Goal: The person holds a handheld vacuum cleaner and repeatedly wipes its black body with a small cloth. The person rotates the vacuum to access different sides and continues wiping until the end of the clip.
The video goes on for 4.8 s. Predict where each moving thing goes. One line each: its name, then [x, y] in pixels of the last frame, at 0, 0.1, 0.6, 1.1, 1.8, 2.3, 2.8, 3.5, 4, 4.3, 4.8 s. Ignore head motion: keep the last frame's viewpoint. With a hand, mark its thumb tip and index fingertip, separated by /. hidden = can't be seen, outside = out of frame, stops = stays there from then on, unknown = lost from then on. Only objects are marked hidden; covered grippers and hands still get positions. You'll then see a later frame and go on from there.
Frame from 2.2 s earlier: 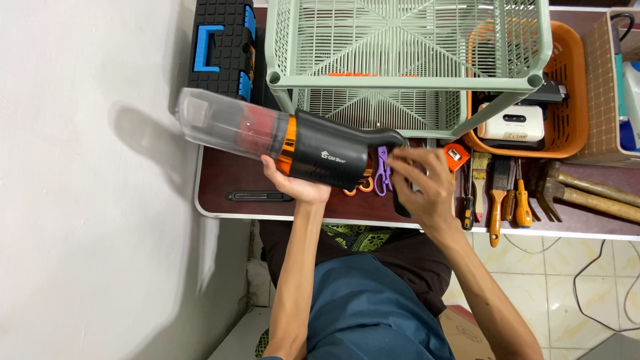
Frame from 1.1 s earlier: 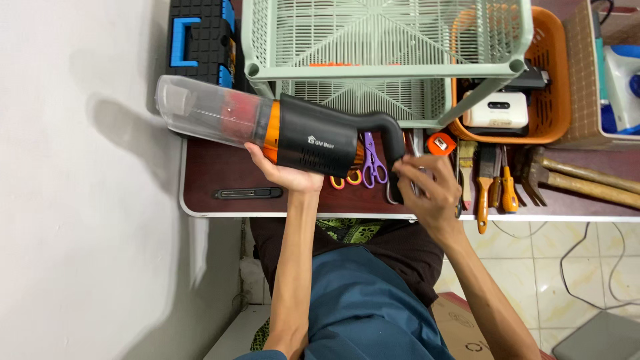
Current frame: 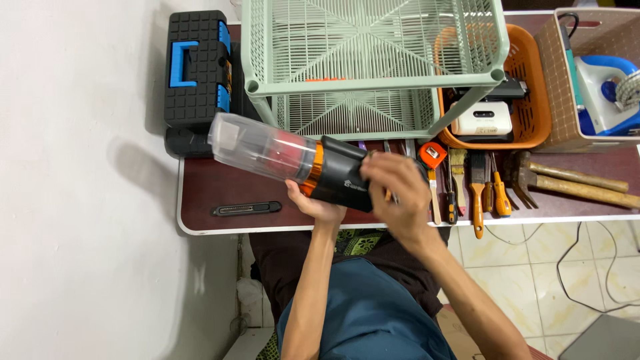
black and orange handheld vacuum: [320, 168] [320, 167] [310, 165] [298, 166] [320, 168] [262, 167] [278, 165] [277, 167] [260, 163] [278, 166] [269, 166]
small brown patterned cloth: [368, 158] [353, 175] [349, 171] [350, 169] [350, 152] [374, 168] [375, 168] [377, 168] [375, 171] stops
left hand: [287, 181]/[313, 152] [282, 180]/[310, 150] [277, 178]/[305, 143] [267, 179]/[295, 142] [286, 172]/[312, 144] [227, 185]/[254, 141] [246, 181]/[265, 143] [244, 184]/[259, 147] [230, 184]/[251, 148] [247, 184]/[261, 148] [240, 186]/[256, 151]
right hand: [372, 176]/[364, 170] [359, 193]/[350, 187] [353, 186]/[346, 183] [358, 186]/[349, 176] [359, 167]/[350, 154] [380, 174]/[376, 163] [380, 189]/[375, 177] [380, 172]/[379, 161] [379, 192]/[374, 182] [372, 158]/[370, 147] [379, 180]/[376, 170]

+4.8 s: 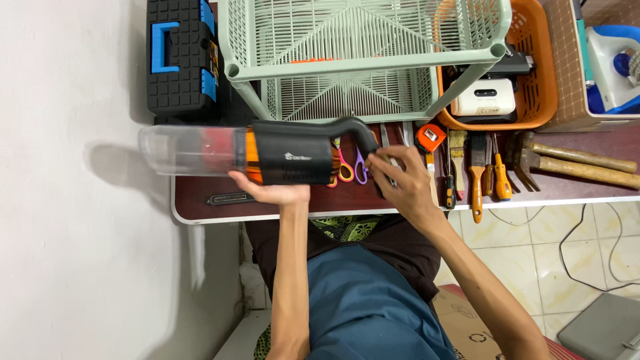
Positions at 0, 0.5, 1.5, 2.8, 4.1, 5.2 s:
black and orange handheld vacuum: [262, 153] [295, 152] [293, 150] [287, 150] [318, 158] [272, 154]
small brown patterned cloth: [370, 162] [346, 156] [334, 170] [338, 169] [330, 151] [367, 138]
left hand: [232, 174]/[248, 138] [262, 164]/[289, 134] [263, 168]/[287, 141] [260, 165]/[285, 125] [293, 172]/[309, 136] [242, 171]/[260, 125]
right hand: [375, 167]/[372, 156] [348, 178]/[340, 167] [332, 183]/[329, 174] [337, 174]/[332, 163] [336, 152]/[331, 140] [376, 142]/[378, 130]

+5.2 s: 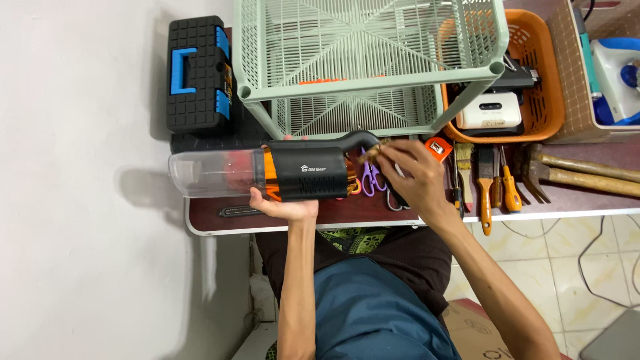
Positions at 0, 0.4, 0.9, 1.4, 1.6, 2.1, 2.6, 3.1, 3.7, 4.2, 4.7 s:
black and orange handheld vacuum: [280, 171] [276, 173] [270, 172] [302, 172] [319, 168] [323, 166] [311, 171] [323, 170] stops
small brown patterned cloth: [371, 154] [379, 174] [374, 172] [379, 149] [362, 166] [360, 165] [355, 162] [360, 159] [335, 154] [330, 151] [335, 151]
left hand: [251, 188]/[269, 143] [245, 186]/[261, 143] [238, 188]/[256, 144] [276, 186]/[296, 144] [296, 184]/[317, 146] [303, 181]/[315, 150] [287, 186]/[297, 144] [302, 184]/[309, 143] [289, 183]/[302, 140] [295, 184]/[310, 143] [294, 187]/[307, 147]
right hand: [379, 158]/[381, 146] [379, 177]/[382, 168] [379, 177]/[382, 169] [386, 146]/[389, 138] [367, 165]/[365, 153] [365, 169]/[360, 154] [352, 172]/[354, 152] [361, 172]/[359, 151] [341, 181]/[335, 162] [335, 182]/[333, 162] [347, 175]/[337, 158]

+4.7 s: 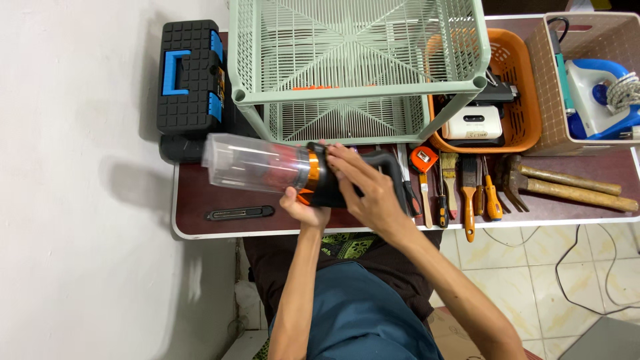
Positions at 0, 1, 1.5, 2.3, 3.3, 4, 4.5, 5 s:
black and orange handheld vacuum: [315, 173] [299, 169] [303, 172] [302, 171] [315, 169] [303, 170] [304, 172] [313, 173]
small brown patterned cloth: [329, 153] [336, 180] [342, 170] [350, 163] [331, 168] [349, 169] [344, 156] hidden
left hand: [288, 187]/[301, 149] [270, 180]/[294, 155] [274, 181]/[300, 153] [274, 183]/[294, 152] [289, 181]/[309, 159] [277, 183]/[295, 157] [275, 183]/[297, 149] [284, 184]/[305, 152]
right hand: [340, 177]/[331, 159] [343, 194]/[333, 187] [340, 186]/[339, 173] [350, 182]/[347, 172] [334, 191]/[328, 181] [347, 182]/[342, 175] [349, 170]/[344, 159] [334, 175]/[328, 161]

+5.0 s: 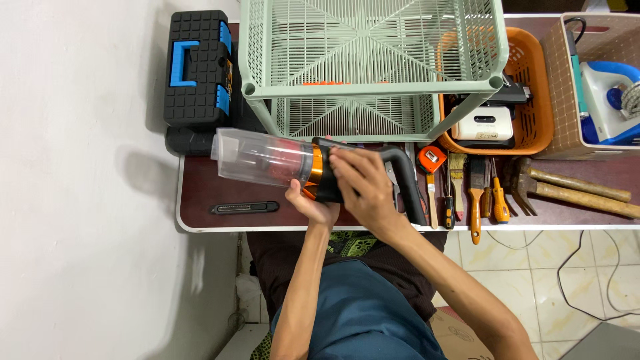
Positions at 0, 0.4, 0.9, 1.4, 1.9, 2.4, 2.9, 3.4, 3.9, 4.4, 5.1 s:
black and orange handheld vacuum: [319, 169] [318, 171] [321, 171] [321, 171] [315, 167] [305, 166] [307, 166] [298, 168] [302, 170] [295, 169] [310, 168]
small brown patterned cloth: hidden hidden hidden [331, 156] [327, 162] [324, 167] [324, 174] [343, 167] [351, 160] [361, 161] [328, 159]
left hand: [289, 180]/[311, 148] [291, 183]/[310, 151] [293, 183]/[310, 150] [292, 182]/[315, 151] [287, 179]/[310, 145] [273, 177]/[305, 144] [277, 178]/[301, 153] [273, 183]/[294, 148] [281, 190]/[293, 149] [266, 186]/[283, 142] [279, 183]/[299, 145]
right hand: [340, 172]/[335, 157] [345, 167]/[339, 152] [344, 167]/[337, 152] [340, 177]/[331, 162] [334, 181]/[328, 165] [327, 194]/[318, 184] [331, 198]/[323, 185] [343, 180]/[339, 171] [354, 168]/[348, 158] [366, 165]/[360, 153] [335, 180]/[327, 168]

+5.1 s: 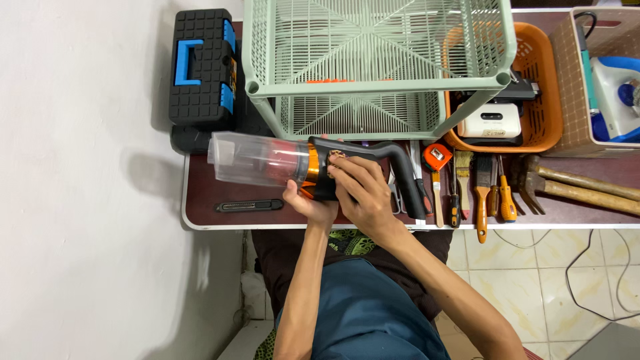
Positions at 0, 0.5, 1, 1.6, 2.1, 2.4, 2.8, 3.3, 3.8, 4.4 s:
black and orange handheld vacuum: [316, 167] [302, 169] [298, 165] [302, 166] [288, 166] [317, 167] [317, 166] [312, 165] [311, 163] [308, 167]
small brown patterned cloth: [335, 158] [331, 165] [338, 162] [345, 169] [345, 168] [326, 163] [334, 160] [327, 162] [322, 161] [339, 170]
left hand: [285, 182]/[305, 144] [275, 179]/[297, 144] [272, 179]/[297, 143] [276, 178]/[303, 150] [262, 180]/[282, 149] [288, 178]/[313, 151] [289, 179]/[309, 155] [282, 175]/[305, 153] [285, 173]/[305, 153] [281, 177]/[307, 155]
right hand: [342, 179]/[334, 168] [332, 190]/[325, 179] [337, 185]/[333, 173] [343, 184]/[340, 172] [341, 181]/[340, 171] [327, 190]/[322, 176] [339, 177]/[333, 162] [331, 182]/[327, 167] [326, 181]/[322, 167] [343, 187]/[337, 177]

